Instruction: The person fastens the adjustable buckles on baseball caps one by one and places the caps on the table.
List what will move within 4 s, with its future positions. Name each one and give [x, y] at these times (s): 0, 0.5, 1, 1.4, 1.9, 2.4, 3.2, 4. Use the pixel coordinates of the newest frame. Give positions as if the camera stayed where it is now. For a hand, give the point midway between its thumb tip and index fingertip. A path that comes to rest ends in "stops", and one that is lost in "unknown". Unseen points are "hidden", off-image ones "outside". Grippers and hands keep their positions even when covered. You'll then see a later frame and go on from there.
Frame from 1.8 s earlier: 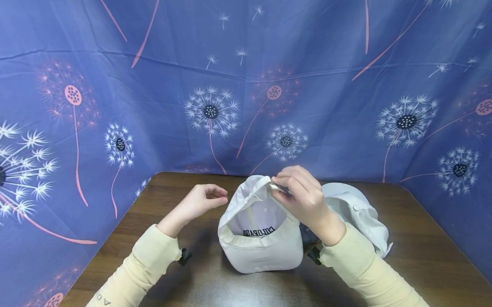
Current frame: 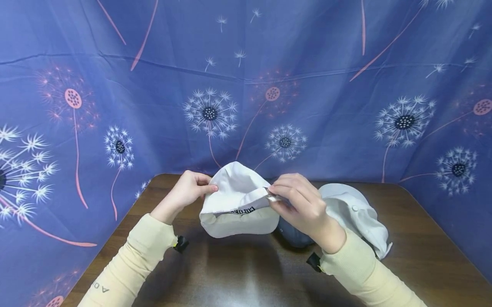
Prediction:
white baseball cap with black lettering: [239, 201] [231, 180] [229, 173] [231, 191] [234, 202] [232, 207] stops
left hand: [221, 189] [214, 167] [210, 158] [213, 162] [221, 174] [217, 179] [218, 190] [214, 187]
right hand: [275, 192] [265, 203] [268, 188] [263, 173] [253, 187] [248, 191] [246, 200] [248, 199]

